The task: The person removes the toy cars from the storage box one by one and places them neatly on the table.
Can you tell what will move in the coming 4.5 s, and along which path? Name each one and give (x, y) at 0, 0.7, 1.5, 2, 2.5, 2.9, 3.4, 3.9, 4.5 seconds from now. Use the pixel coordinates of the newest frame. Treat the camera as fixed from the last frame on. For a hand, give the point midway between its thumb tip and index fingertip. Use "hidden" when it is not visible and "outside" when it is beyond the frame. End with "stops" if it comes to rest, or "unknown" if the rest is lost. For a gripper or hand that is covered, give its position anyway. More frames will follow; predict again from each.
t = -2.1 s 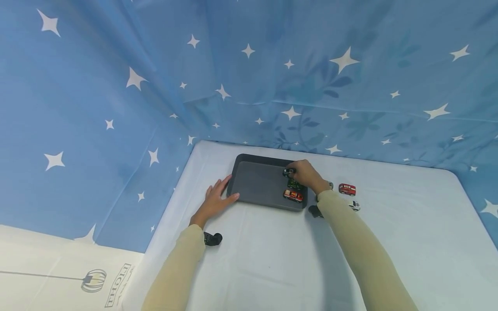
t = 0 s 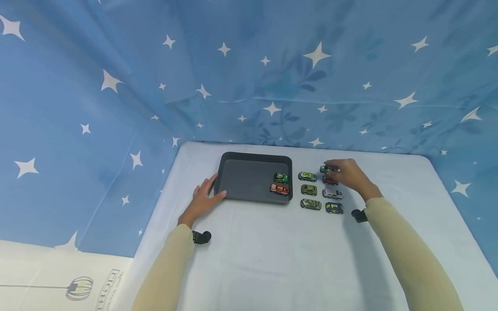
white and dark green toy car: (328, 168) (347, 178) (353, 183) stops
right hand: (330, 169) (352, 180) (357, 185) (352, 179) (336, 169) (321, 165) (299, 163) (285, 172) (279, 175)

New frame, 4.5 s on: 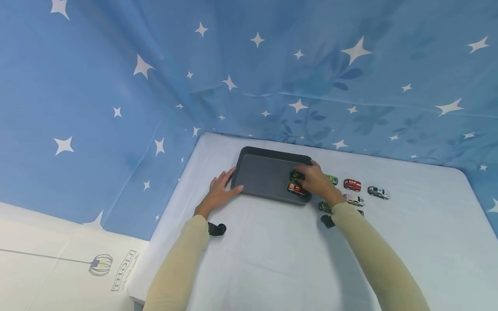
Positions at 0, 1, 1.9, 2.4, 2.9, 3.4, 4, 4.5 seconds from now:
bright green toy race car: (296, 175) (294, 175) (298, 173) (307, 171) (325, 172) (345, 179) (371, 191) (380, 199)
right hand: (299, 175) (295, 175) (300, 171) (308, 171) (326, 173) (347, 182) (372, 193) (384, 202)

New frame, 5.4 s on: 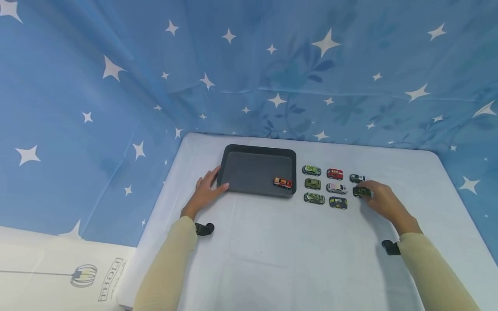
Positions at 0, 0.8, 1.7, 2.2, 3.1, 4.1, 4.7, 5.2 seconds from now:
right hand: (365, 194) (363, 187) (345, 174) (320, 167) (293, 175) (284, 186) (280, 186) (277, 185)

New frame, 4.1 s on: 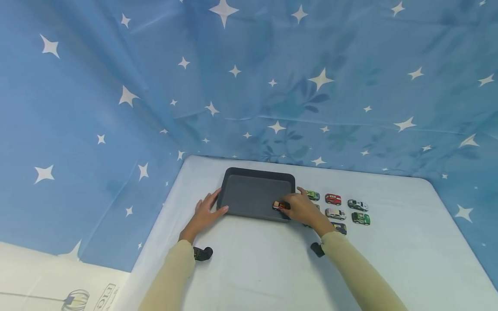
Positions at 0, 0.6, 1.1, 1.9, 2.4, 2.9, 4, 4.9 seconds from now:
orange-red toy car: (281, 205) (275, 204) (273, 203) (275, 201) (286, 198) (303, 203) (350, 219) (361, 229)
right hand: (283, 207) (280, 206) (277, 206) (279, 203) (289, 200) (307, 206) (353, 223) (367, 232)

